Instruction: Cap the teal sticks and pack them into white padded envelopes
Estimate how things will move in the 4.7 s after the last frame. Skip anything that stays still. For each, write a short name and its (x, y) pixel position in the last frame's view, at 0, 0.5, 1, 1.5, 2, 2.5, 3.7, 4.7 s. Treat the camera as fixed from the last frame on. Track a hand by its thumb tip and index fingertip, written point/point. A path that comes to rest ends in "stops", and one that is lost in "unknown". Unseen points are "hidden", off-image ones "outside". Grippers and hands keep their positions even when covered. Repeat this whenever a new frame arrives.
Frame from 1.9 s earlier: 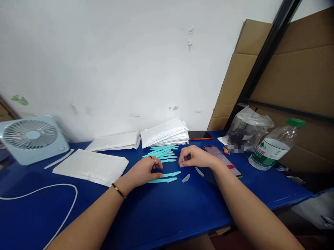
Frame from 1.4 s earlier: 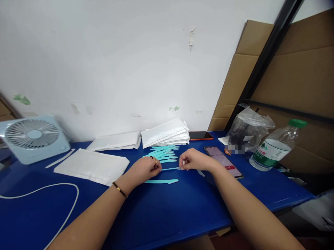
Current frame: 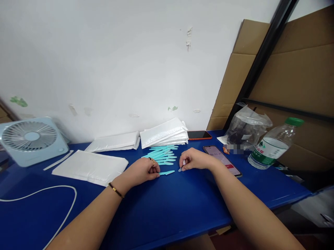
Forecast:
bunch of teal sticks: (162, 154) (162, 154) (161, 157) (157, 163) (157, 165) (151, 165) (152, 168) (146, 168)
clear plastic cap: (181, 169) (168, 170) hidden hidden hidden hidden hidden hidden
left hand: (159, 175)/(158, 176) (162, 172)/(161, 170) (161, 168)/(156, 148) (162, 168)/(159, 154) (160, 168)/(158, 165) (145, 178)/(148, 154) (158, 178)/(159, 168) (158, 165)/(157, 160)
right hand: (183, 172)/(181, 169) (171, 171)/(169, 167) (170, 169)/(166, 148) (168, 170)/(159, 161) (168, 170)/(162, 164) (167, 172)/(160, 161) (161, 153)/(161, 154) (138, 164)/(138, 163)

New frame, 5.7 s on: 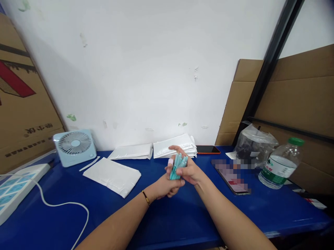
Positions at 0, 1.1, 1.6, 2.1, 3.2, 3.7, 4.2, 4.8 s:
bunch of teal sticks: (177, 167) (195, 161) (193, 168) (184, 171) (196, 154) (191, 157) (188, 162) (189, 159)
white padded envelope: (112, 176) (118, 174) (175, 181) (167, 172) (167, 171) (156, 172) (154, 182) (153, 179)
left hand: (186, 183)/(174, 186) (131, 176)/(137, 170) (155, 144)/(162, 137) (170, 174)/(161, 144) (167, 180)/(170, 151) (166, 177)/(170, 154) (175, 187)/(172, 160) (173, 179)/(171, 155)
right hand: (175, 173)/(171, 152) (189, 149)/(188, 147) (186, 155)/(189, 160) (177, 156)/(182, 160) (197, 144)/(196, 148) (190, 148)/(189, 152) (184, 152)/(185, 154) (188, 149)/(189, 152)

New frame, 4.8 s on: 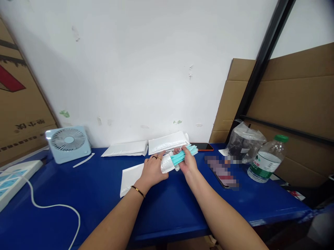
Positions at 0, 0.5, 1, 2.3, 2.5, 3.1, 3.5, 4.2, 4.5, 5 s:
bunch of teal sticks: (183, 155) (176, 156) (172, 152) (173, 170) (175, 174) (174, 177) (171, 177) (162, 177) (162, 174) (166, 173)
white padded envelope: (146, 174) (145, 175) (143, 174) (139, 175) (139, 174) (140, 174) (140, 175) (135, 173) (138, 174) (144, 174)
left hand: (166, 174)/(165, 151) (166, 170)/(166, 152) (164, 168)/(162, 150) (165, 182)/(170, 170) (163, 185)/(171, 176) (162, 190)/(167, 162) (160, 192)/(165, 163) (147, 182)/(148, 157) unknown
right hand: (182, 146)/(182, 148) (173, 150)/(170, 152) (168, 153)/(165, 152) (178, 163)/(178, 169) (185, 171)/(189, 180) (183, 180)/(179, 167) (174, 182)/(171, 175) (171, 182)/(168, 179) (172, 175)/(168, 176) (176, 175)/(175, 175)

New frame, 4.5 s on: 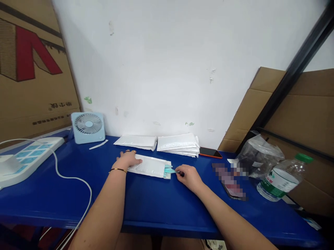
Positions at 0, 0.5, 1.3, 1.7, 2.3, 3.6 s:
white padded envelope: (145, 166) (150, 168) (158, 173) (162, 179) (159, 177) (159, 172)
right hand: (178, 173)/(174, 173) (183, 174)/(181, 174) (180, 176)/(174, 173) (181, 202)/(175, 189) (171, 193)/(170, 183) (168, 189)/(163, 184)

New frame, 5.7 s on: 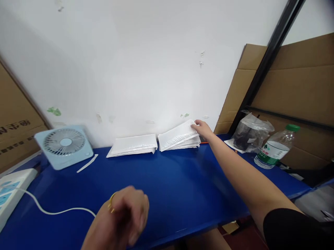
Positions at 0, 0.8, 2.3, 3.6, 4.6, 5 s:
white padded envelope: (178, 134) (192, 153) (170, 146) (136, 172) stops
bunch of teal sticks: hidden hidden (197, 160) (195, 171) (198, 177) (198, 177)
teal stick: hidden hidden hidden (181, 155) (184, 166) (184, 159)
left hand: (126, 207)/(141, 216) (179, 165)/(184, 143) (168, 148)/(169, 139) (186, 160)/(181, 156) (182, 164)/(180, 167) (179, 159)/(177, 161)
right hand: (192, 127)/(193, 129) (212, 143)/(214, 136) (202, 146)/(201, 153) (204, 178)/(192, 163) (192, 164)/(192, 162) (191, 158)/(192, 157)

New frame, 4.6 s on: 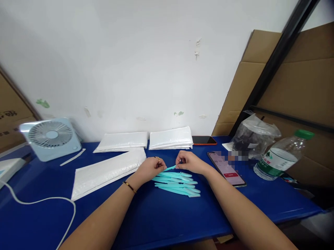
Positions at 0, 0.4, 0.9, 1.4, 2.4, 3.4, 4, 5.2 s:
teal stick: (168, 169) (169, 161) (169, 163) (170, 165) (170, 165) hidden hidden hidden
teal stick: hidden hidden hidden (171, 172) (172, 173) (171, 167) stops
teal stick: hidden hidden hidden hidden hidden (173, 177) (170, 168) (172, 168)
teal stick: hidden hidden hidden hidden hidden hidden (174, 181) (173, 172)
clear plastic cap: (176, 167) (180, 160) (179, 160) hidden hidden hidden hidden hidden
left hand: (166, 166)/(164, 169) (164, 160)/(163, 163) (164, 165)/(165, 163) (164, 163)/(163, 165) (168, 173)/(165, 171) (167, 169)/(164, 168) (164, 169)/(160, 166) (164, 171)/(161, 171)
right hand: (177, 167)/(178, 165) (178, 160)/(180, 159) (189, 178)/(189, 174) (184, 163)/(186, 162) (182, 174)/(184, 172) (186, 170)/(186, 168) (185, 163)/(185, 163) (189, 171)/(188, 172)

